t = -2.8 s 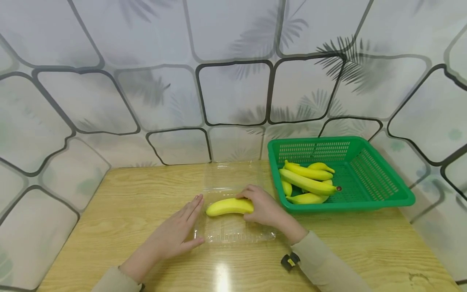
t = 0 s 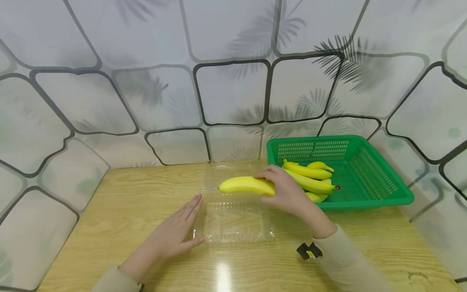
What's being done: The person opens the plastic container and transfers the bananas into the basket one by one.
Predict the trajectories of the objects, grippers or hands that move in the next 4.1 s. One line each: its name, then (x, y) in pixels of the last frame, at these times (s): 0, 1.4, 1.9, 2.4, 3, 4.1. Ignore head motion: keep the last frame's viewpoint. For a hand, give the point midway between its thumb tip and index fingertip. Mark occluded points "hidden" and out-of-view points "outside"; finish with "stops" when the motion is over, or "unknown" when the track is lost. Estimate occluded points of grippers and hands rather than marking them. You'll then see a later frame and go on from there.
yellow banana: (247, 185) (296, 173) (306, 174) (313, 173) (317, 171) (305, 176)
right hand: (258, 185) (305, 178) (315, 178) (321, 177) (326, 175) (324, 174)

